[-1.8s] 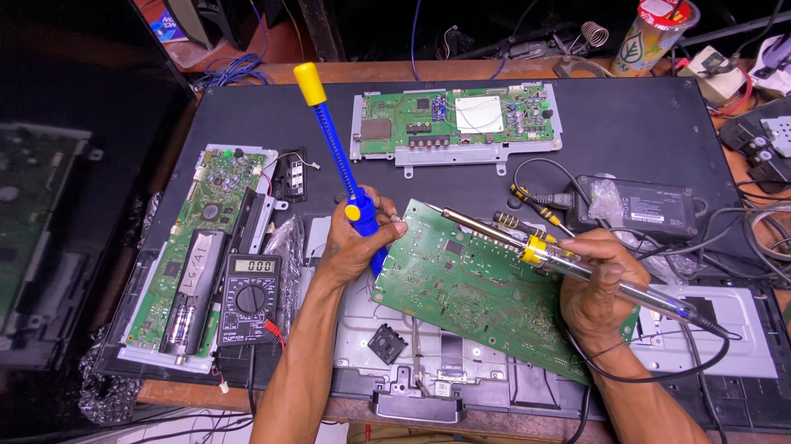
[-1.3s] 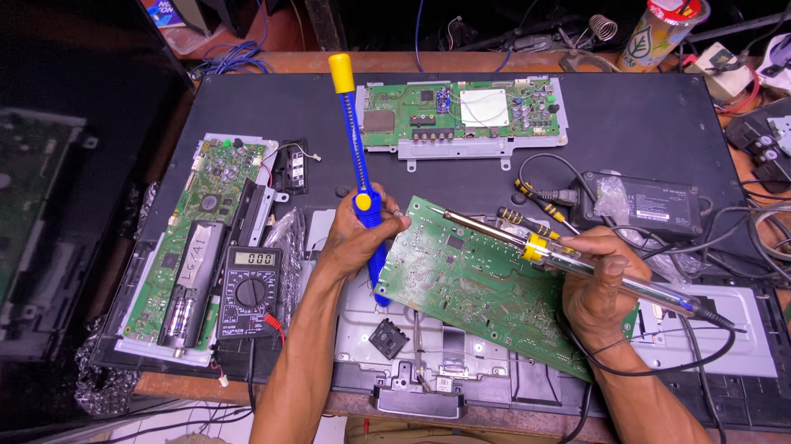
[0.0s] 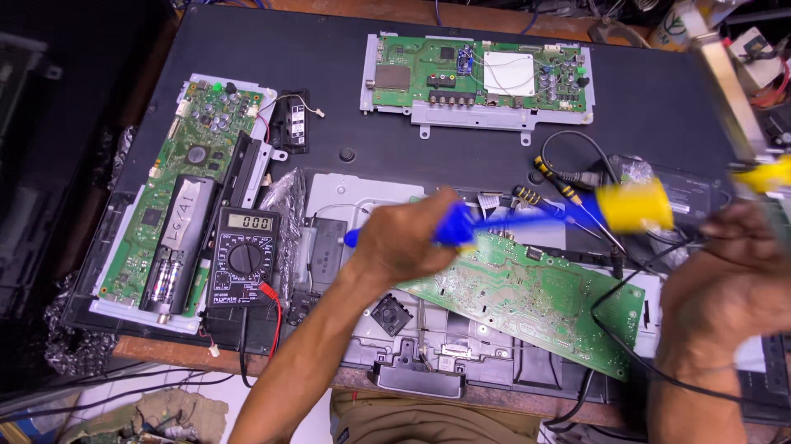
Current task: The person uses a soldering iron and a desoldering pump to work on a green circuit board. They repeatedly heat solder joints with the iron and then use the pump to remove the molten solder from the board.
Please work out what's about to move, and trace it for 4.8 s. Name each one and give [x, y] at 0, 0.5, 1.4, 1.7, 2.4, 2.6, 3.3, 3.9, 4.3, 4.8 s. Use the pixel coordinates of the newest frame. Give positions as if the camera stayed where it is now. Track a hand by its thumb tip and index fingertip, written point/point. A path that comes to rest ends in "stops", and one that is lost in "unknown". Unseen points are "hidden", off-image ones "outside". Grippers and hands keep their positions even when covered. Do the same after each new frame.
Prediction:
blue and yellow desoldering pump: [476, 223] [473, 327] [493, 336] [470, 280] [369, 147] [372, 148] [359, 152] [335, 167] [350, 161] [347, 163]
soldering iron with yellow collar: [769, 185] [663, 307] [595, 280] [691, 219] [515, 289] [513, 288] [512, 289] [521, 278] [513, 286] [514, 285]
left hand: [465, 234]/[451, 219] [478, 299]/[461, 302] [560, 397]/[537, 312] [476, 319]/[450, 265] [408, 184]/[385, 142] [399, 199]/[390, 143] [386, 205]/[380, 142] [378, 219]/[358, 144] [390, 214]/[373, 151] [391, 216]/[375, 154]
right hand: outside/[779, 200] [750, 372]/[699, 304] [634, 310]/[611, 271] [746, 238]/[708, 199] [506, 288]/[508, 276] [503, 289]/[504, 276] [499, 290]/[501, 275] [506, 273]/[508, 261] [499, 286]/[501, 273] [501, 285]/[503, 273]

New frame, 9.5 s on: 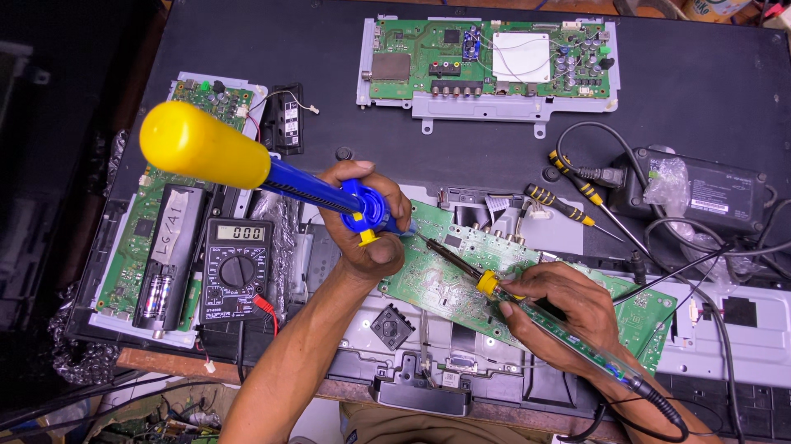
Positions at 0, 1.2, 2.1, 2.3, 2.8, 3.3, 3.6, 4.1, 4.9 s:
blue and yellow desoldering pump: [325, 194] [324, 195] [325, 194] [323, 194] [321, 194] [314, 185] [315, 177] [332, 188] [466, 340]
soldering iron with yellow collar: [520, 305] [521, 306] [521, 305] [521, 305] [522, 306] [524, 305] [524, 306] [524, 309] [677, 300]
left hand: [381, 258]/[364, 177] [382, 259]/[365, 175] [382, 261]/[364, 176] [381, 260]/[363, 175] [380, 261]/[362, 176] [367, 254]/[354, 168] [360, 242]/[349, 160] [382, 249]/[375, 178] [451, 347]/[448, 319]
right hand: [506, 303]/[508, 291] [505, 302]/[509, 289] [506, 302]/[507, 288] [506, 302]/[509, 288] [505, 303]/[509, 289] [507, 303]/[510, 288] [507, 303]/[509, 287] [512, 305]/[515, 292] [665, 304]/[684, 278]

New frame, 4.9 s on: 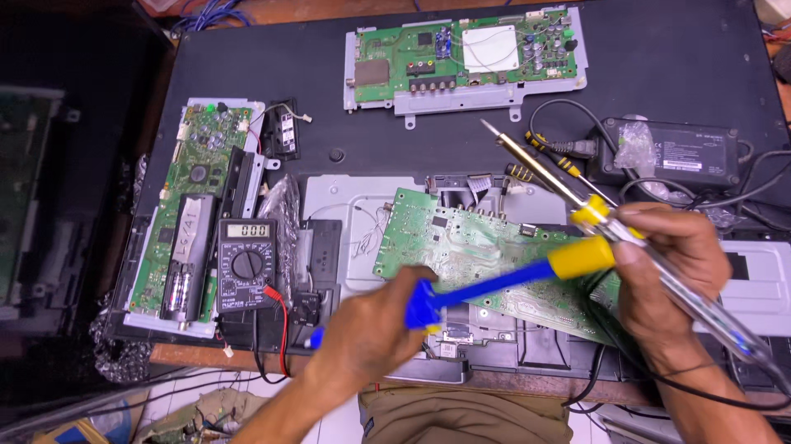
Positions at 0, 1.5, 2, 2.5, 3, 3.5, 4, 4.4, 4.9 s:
blue and yellow desoldering pump: [445, 300] [400, 293] [384, 175] [372, 181] [365, 182] [367, 183] [375, 180] [339, 175] [335, 223]
soldering iron with yellow collar: [628, 242] [566, 210] [593, 189] [592, 213] [596, 216] [580, 229] stops
left hand: [432, 307]/[427, 282] [405, 338]/[409, 308] [391, 201]/[388, 201] [397, 210]/[391, 196] [391, 214]/[390, 190] [393, 212]/[390, 191] [383, 207]/[375, 197] [367, 196]/[351, 190] [341, 247]/[334, 237]
right hand: [616, 246]/[633, 222] [563, 229]/[571, 190] [581, 188]/[588, 161] [583, 242]/[600, 210] [580, 246]/[605, 216] [567, 261]/[584, 230] stops

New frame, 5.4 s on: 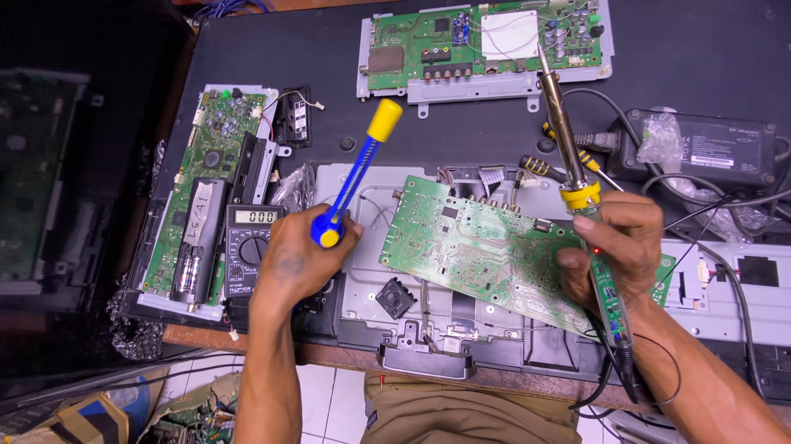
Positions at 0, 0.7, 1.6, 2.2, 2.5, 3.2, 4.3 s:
blue and yellow desoldering pump: [336, 213] [458, 213] [465, 215] [435, 216] [362, 167] [381, 188] [385, 192]
soldering iron with yellow collar: [587, 224] [545, 228] [573, 212] [544, 224] [570, 215] [541, 233] [522, 228]
left hand: [358, 228]/[349, 234] [478, 249]/[474, 240] [490, 256]/[488, 244] [445, 245]/[446, 241] [378, 200]/[376, 197] [388, 211]/[379, 210] [391, 214]/[387, 210]
right hand: [573, 256]/[579, 222] [511, 250]/[529, 227] [516, 254]/[568, 204] [506, 254]/[545, 219] [560, 234]/[564, 197] [529, 241]/[527, 216] [506, 232]/[504, 210]

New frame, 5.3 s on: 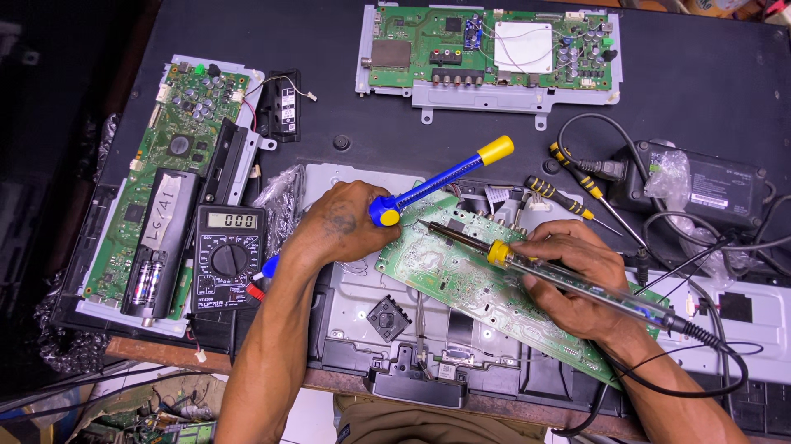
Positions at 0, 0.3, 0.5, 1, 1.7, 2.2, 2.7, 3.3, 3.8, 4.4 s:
blue and yellow desoldering pump: [391, 206] [391, 207] [391, 207] [391, 207] [392, 208] [393, 209] [395, 207] [376, 184] [388, 192] [385, 193]
soldering iron with yellow collar: [538, 269] [537, 273] [533, 280] [530, 293] [528, 293] [529, 294] [529, 295] [530, 294] [527, 294] [524, 301]
left hand: [395, 235]/[390, 225] [396, 236]/[390, 226] [396, 237]/[390, 226] [394, 238]/[389, 226] [395, 237]/[389, 228] [395, 238]/[389, 227] [397, 237]/[391, 220] [374, 214]/[370, 194] [389, 217]/[392, 186] [387, 220]/[388, 194]
right hand: [521, 272]/[517, 247] [520, 280]/[514, 260] [516, 285]/[509, 266] [511, 292]/[505, 283] [509, 291]/[504, 280] [509, 290]/[504, 280] [509, 292]/[505, 283] [511, 292]/[505, 280] [509, 291]/[504, 282] [505, 302]/[496, 290]

